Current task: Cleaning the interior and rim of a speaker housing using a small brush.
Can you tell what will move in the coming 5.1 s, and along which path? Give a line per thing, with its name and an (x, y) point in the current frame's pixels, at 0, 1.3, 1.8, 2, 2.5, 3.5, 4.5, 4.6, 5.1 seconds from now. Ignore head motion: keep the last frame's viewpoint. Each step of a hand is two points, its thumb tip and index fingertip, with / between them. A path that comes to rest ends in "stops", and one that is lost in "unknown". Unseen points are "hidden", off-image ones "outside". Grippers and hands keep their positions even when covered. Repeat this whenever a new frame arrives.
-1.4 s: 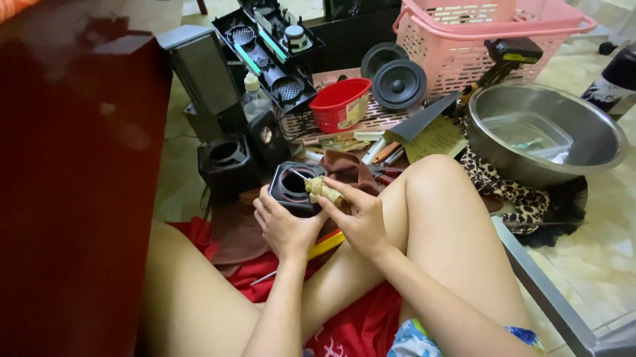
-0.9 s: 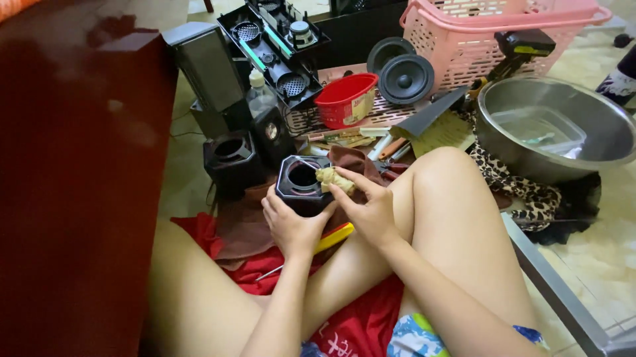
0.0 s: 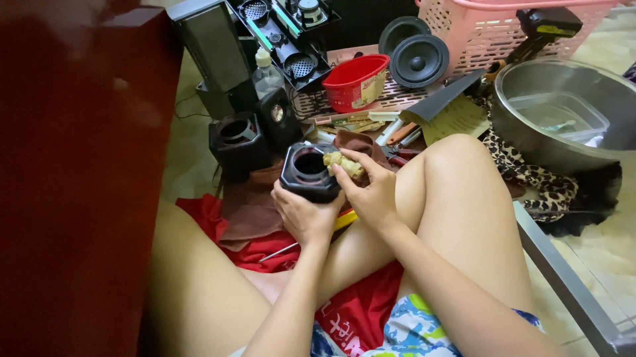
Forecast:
yellow and red screwdriver: (344, 220) (333, 224) (327, 225) (323, 215) (266, 176) hidden hidden hidden hidden
left hand: (342, 194)/(282, 178) (317, 239)/(316, 231) (307, 243)/(305, 234) (304, 238)/(306, 223) (265, 178)/(266, 188) (310, 218)/(289, 158) stops

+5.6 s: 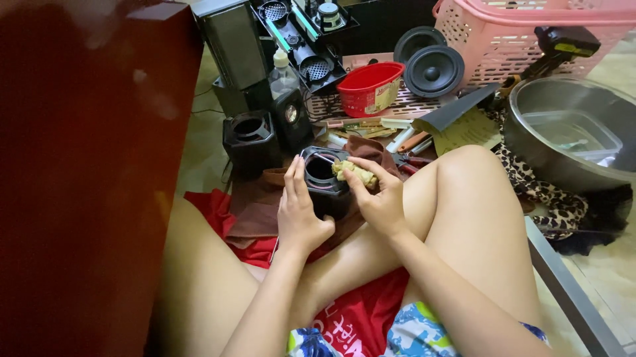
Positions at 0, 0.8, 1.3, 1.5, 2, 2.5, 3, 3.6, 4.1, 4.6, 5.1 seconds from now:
metal tool with tape-wrapped handle: (352, 173) (351, 174) (351, 174) (351, 174) (350, 168) (351, 174) (351, 174) (351, 173) (386, 156) (401, 153) (399, 152)
left hand: (323, 220)/(303, 157) (323, 221)/(303, 158) (324, 221)/(304, 158) (325, 221)/(304, 159) (324, 221)/(303, 159) (325, 221)/(304, 159) (325, 222)/(304, 159) (323, 220)/(303, 157) (326, 207)/(283, 154) (327, 208)/(317, 153) (336, 205)/(320, 147)
right hand: (345, 173)/(346, 160) (343, 174)/(344, 162) (345, 173)/(345, 160) (349, 176)/(349, 162) (342, 170)/(343, 156) (346, 175)/(346, 162) (346, 175)/(347, 160) (348, 175)/(349, 162) (394, 150)/(395, 145) (417, 142)/(415, 146) (417, 143)/(415, 145)

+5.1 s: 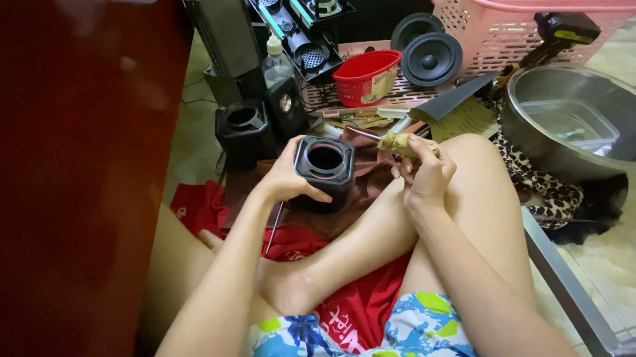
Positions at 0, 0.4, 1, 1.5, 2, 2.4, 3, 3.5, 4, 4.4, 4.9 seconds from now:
black speaker housing with red rim: (324, 173) (342, 172) (323, 172) (327, 174) stops
metal tool with tape-wrapped handle: (396, 144) (407, 141) (399, 139) (392, 149) (356, 161) (347, 173) (352, 177) stops
translucent plastic trim ring: (325, 158) (342, 161) (323, 165) stops
left hand: (332, 198)/(316, 139) (343, 205)/(326, 137) (357, 185)/(288, 160) (363, 190)/(289, 164) (359, 199)/(303, 156) (348, 196)/(301, 157) (353, 201)/(300, 160) (351, 201)/(299, 161) (352, 205)/(296, 161) (352, 201)/(295, 155) (352, 199)/(296, 156)
right hand: (415, 135)/(413, 137) (429, 133)/(428, 145) (420, 130)/(419, 138) (408, 139)/(408, 139) (348, 154)/(352, 142) (342, 175)/(347, 158) (349, 181)/(354, 165) (346, 176)/(351, 162) (346, 180)/(351, 162) (355, 177)/(360, 161) (346, 174)/(352, 158)

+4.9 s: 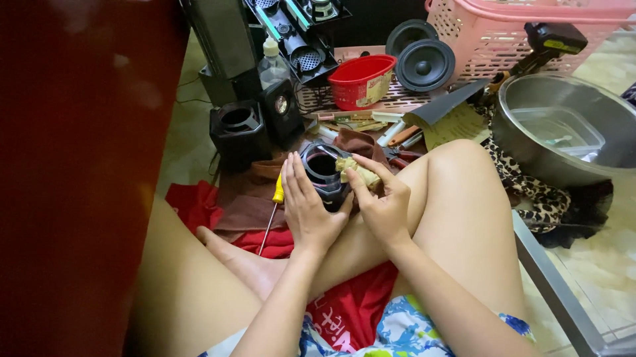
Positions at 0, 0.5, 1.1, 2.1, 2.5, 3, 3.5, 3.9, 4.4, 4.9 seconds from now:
metal tool with tape-wrapped handle: (354, 172) (354, 172) (355, 173) (360, 167) (371, 161) (379, 155) (377, 161) (396, 147) (377, 166) (376, 174)
translucent plastic trim ring: (323, 164) (323, 165) (324, 165) (324, 164) (327, 158) (328, 156) (325, 146) (275, 142) (322, 138) (363, 183)
left hand: (351, 198)/(298, 155) (351, 200)/(299, 156) (353, 198)/(300, 154) (352, 199)/(289, 156) (352, 198)/(296, 156) (371, 193)/(340, 153) (331, 164)/(332, 158) (258, 148)/(269, 151) (297, 141)/(308, 147) (343, 154)/(333, 153)
right hand: (346, 173)/(353, 157) (344, 173)/(351, 158) (347, 174)/(354, 159) (360, 170)/(365, 156) (371, 158)/(376, 146) (385, 152)/(387, 142) (392, 153)/(387, 147) (392, 149)/(395, 137) (379, 174)/(374, 156) (358, 217)/(380, 163)

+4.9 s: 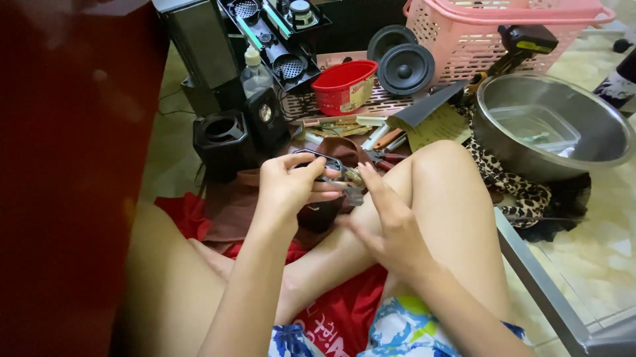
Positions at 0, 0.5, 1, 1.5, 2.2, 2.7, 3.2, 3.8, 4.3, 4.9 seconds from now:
black speaker housing with red rim: (320, 200) (320, 200) (320, 200) (320, 200) (320, 200) (320, 200) (303, 177) (306, 174) (314, 170) (289, 173)
translucent plastic trim ring: (343, 187) (361, 183) (355, 187) (373, 170) hidden hidden hidden hidden hidden hidden
left hand: (321, 159)/(313, 158) (329, 144)/(333, 177) (357, 175)/(352, 178) (310, 137)/(316, 156) (251, 150)/(256, 171) (272, 165)/(264, 179) (342, 198)/(271, 165) (337, 210)/(283, 159) (346, 203)/(287, 150) (323, 204)/(265, 160)
right hand: (339, 222)/(358, 167) (368, 189)/(364, 203) (360, 197)/(353, 210) (385, 169)/(377, 184) (392, 95)/(391, 100) (383, 115)/(382, 126) (376, 137)/(368, 152) (357, 145)/(348, 146) (355, 136)/(338, 154) (364, 149)/(367, 147)

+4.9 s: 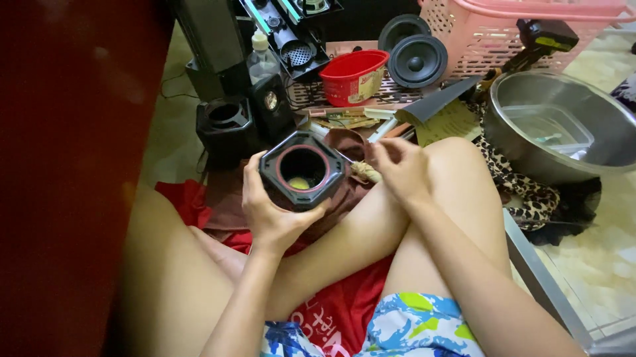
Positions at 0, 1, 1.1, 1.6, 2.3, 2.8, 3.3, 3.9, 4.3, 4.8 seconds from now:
black speaker housing with red rim: (302, 172) (330, 175) (332, 176) (323, 178) (314, 179) (319, 185) stops
small piece of sandpaper: hidden hidden hidden (346, 101) (342, 160) stops
left hand: (330, 200)/(273, 152) (327, 195)/(277, 149) (328, 197)/(281, 150) (330, 201)/(280, 151) (338, 205)/(280, 157) (335, 216)/(295, 158) (339, 211)/(297, 158) stops
right hand: (376, 143)/(379, 141) (307, 109)/(295, 96) (301, 108)/(297, 101) (331, 97)/(341, 94) (330, 156)/(340, 149) (339, 154)/(352, 159) (336, 159)/(350, 153) stops

